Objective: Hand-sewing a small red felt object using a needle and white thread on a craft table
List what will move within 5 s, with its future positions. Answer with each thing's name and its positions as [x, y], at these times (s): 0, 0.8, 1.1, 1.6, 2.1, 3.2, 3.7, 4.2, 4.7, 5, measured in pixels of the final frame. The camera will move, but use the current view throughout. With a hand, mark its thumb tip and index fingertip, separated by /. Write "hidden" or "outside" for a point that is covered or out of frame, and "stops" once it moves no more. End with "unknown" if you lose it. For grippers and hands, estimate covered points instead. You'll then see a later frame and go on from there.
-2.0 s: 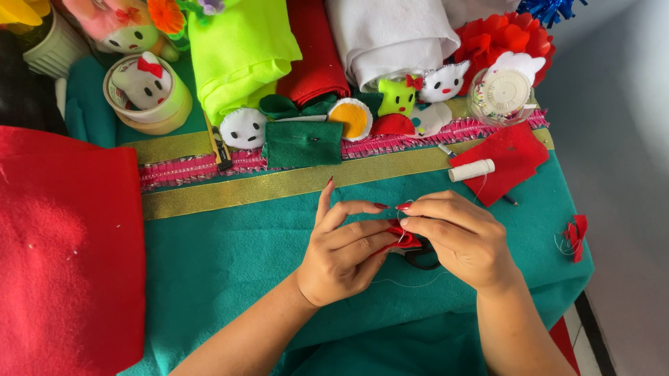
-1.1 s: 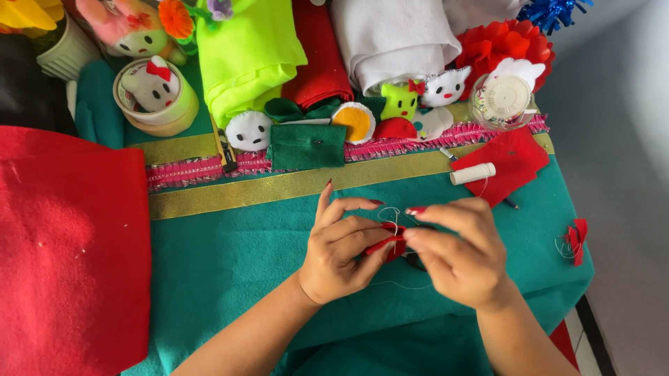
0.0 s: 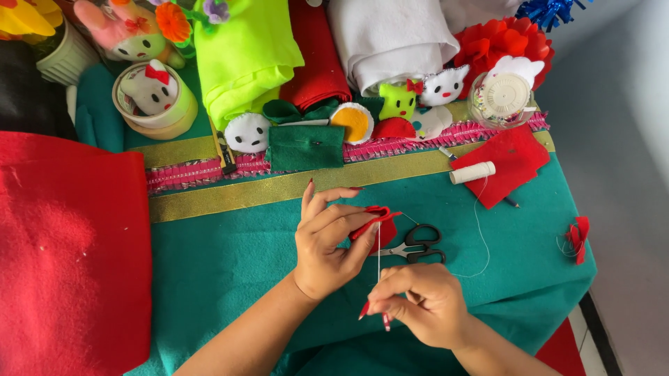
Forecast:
small folded red felt piece being sewn: [376, 226] [380, 222] [379, 223] [383, 221] [379, 215] [384, 221] [387, 231] stops
sewing needle with white thread: [380, 296] [385, 229] [387, 229] [389, 228] [390, 227] [382, 218] [414, 193] [411, 208] [402, 218] [399, 219]
left hand: [374, 222]/[375, 223] [381, 227]/[382, 223] [381, 228]/[383, 222] [381, 230]/[383, 225] [381, 234]/[386, 224] [385, 229]/[387, 226] [387, 233]/[393, 237] [388, 239]/[397, 240] stops
right hand: [376, 303]/[371, 298] [393, 236]/[390, 228] [394, 235]/[392, 226] [393, 235]/[393, 225] [392, 235]/[394, 232] [391, 218]/[392, 212] [441, 185]/[434, 185] [425, 207]/[413, 217] [410, 223]/[405, 224] [405, 225]/[401, 228]

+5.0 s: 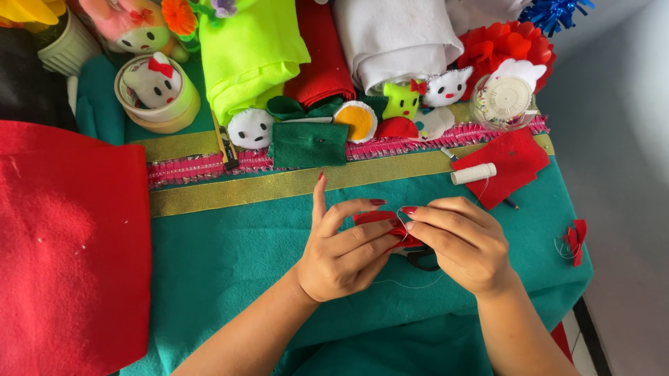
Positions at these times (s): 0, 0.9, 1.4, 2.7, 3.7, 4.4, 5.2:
small folded red felt piece being sewn: [393, 230] [401, 239] [395, 235] [380, 223] [385, 220] [387, 221] [404, 240]
sewing needle with white thread: [402, 218] [408, 226] [397, 236] [391, 223] [390, 230] [387, 218] [455, 190]
left hand: [395, 242]/[400, 241] [399, 245]/[401, 243] [396, 241]/[395, 238] [378, 222]/[380, 218] [383, 224]/[385, 221] [386, 224]/[387, 222] [400, 246]/[399, 243]
right hand: [409, 225]/[405, 228] [414, 216]/[404, 203] [430, 230]/[408, 205] [407, 238]/[397, 223] [399, 231]/[395, 230] [406, 221]/[403, 232] [487, 188]/[489, 180]

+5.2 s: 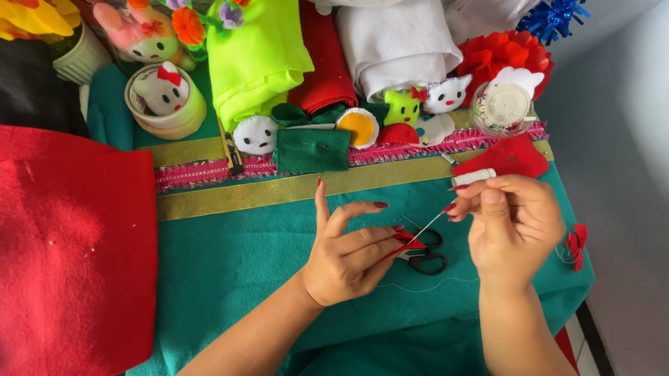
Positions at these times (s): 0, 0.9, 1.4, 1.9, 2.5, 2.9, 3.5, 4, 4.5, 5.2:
small folded red felt piece being sewn: [406, 242] [405, 247] [404, 246] [403, 244] [399, 244] [391, 237] [377, 228] [382, 226] [384, 225] [390, 224]
sewing needle with white thread: [456, 193] [406, 225] [404, 227] [404, 229] [404, 236] [399, 234] [373, 326] [392, 231] stops
left hand: [402, 249]/[401, 245] [401, 256]/[402, 247] [398, 251]/[401, 246] [400, 248]/[400, 248] [399, 246]/[397, 248] [393, 241]/[394, 239] [379, 222]/[375, 225] [383, 228]/[383, 228] [384, 230]/[384, 226] [386, 242]/[389, 231]
right hand: [487, 191]/[489, 183] [416, 233]/[410, 232] [413, 232]/[409, 231] [411, 229]/[403, 238] [416, 228]/[402, 223] [402, 243]/[397, 242] [378, 337]/[374, 333] [403, 239]/[398, 231] [401, 236]/[395, 229] [401, 237]/[398, 237]

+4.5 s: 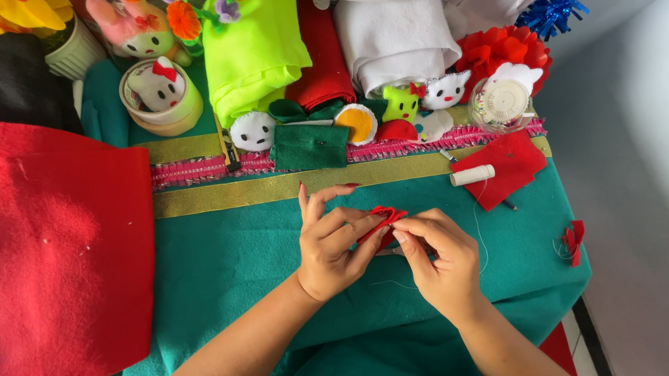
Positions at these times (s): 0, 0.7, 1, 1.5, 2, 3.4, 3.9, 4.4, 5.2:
small folded red felt piece being sewn: [383, 221] [389, 221] [386, 218] [391, 222] [397, 229] [393, 237] [393, 240] [394, 241] [386, 237]
sewing needle with white thread: [391, 227] [394, 230] [394, 230] [402, 221] [423, 209] [411, 221] [408, 228] [404, 231] [399, 238]
left hand: [382, 227]/[383, 223] [385, 239]/[388, 227] [385, 242]/[390, 229] [386, 237]/[391, 228] [387, 238]/[393, 235] [393, 247]/[399, 247] [393, 247]/[399, 247] [392, 250]/[397, 246] [391, 238]/[390, 235]
right hand: [400, 233]/[393, 225] [400, 234]/[397, 233] [399, 236]/[400, 235] [417, 226]/[410, 218] [428, 208]/[423, 211] [425, 229]/[416, 229] [424, 234]/[414, 236] [417, 238]/[408, 237] [411, 233]/[409, 228]

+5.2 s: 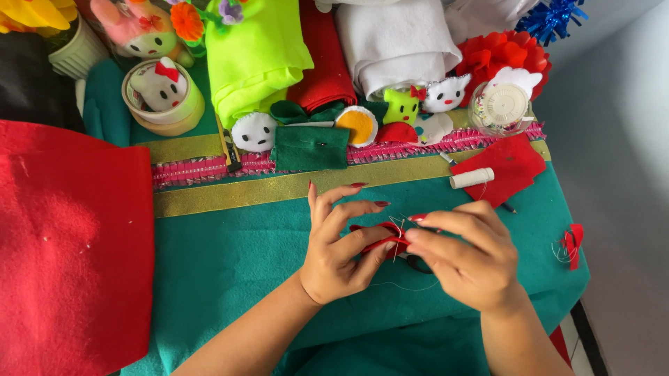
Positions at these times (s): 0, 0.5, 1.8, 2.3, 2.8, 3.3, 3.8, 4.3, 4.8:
small folded red felt piece being sewn: [386, 239] [382, 239] [376, 223] [376, 222] [378, 223] [378, 223] [377, 221] [381, 227] [384, 232]
sewing needle with white thread: [398, 240] [392, 269] [392, 233] [394, 235] [395, 237] [397, 236] [403, 225] [449, 219] [430, 221]
left hand: [390, 240]/[390, 237] [386, 237]/[385, 237] [379, 228]/[383, 229] [378, 233]/[384, 231] [382, 234]/[388, 234] [380, 239]/[389, 236] [377, 231]/[390, 233] [381, 236]/[391, 239] [385, 239]/[393, 243]
right hand: [411, 235]/[409, 230] [391, 281]/[386, 273] [398, 240]/[395, 229] [397, 243]/[396, 233] [399, 244]/[399, 239] [403, 243]/[403, 240] [410, 238]/[411, 226] [461, 219]/[457, 215] [459, 222]/[454, 227]

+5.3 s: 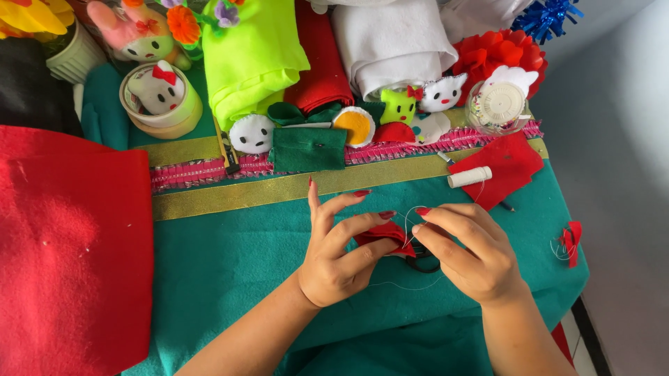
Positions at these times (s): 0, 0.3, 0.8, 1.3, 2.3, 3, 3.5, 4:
small folded red felt piece being sewn: [387, 236] [386, 236] [389, 239] [385, 238] [364, 229] [373, 227] [376, 228] [379, 220]
sewing needle with white thread: [416, 220] [412, 224] [403, 229] [398, 227] [429, 297] [424, 289] [432, 304] [466, 247]
left hand: [385, 245]/[394, 247] [385, 246]/[395, 247] [393, 249]/[395, 247] [386, 236]/[387, 235] [378, 224]/[369, 222] [379, 226]/[378, 224] [380, 224]/[377, 222] [383, 220]/[380, 218]
right hand: [419, 226]/[415, 230] [416, 231]/[413, 234] [409, 239]/[407, 237] [402, 255]/[402, 254] [435, 301]/[439, 299] [436, 298]/[434, 290] [442, 303]/[444, 308] [478, 253]/[481, 245]

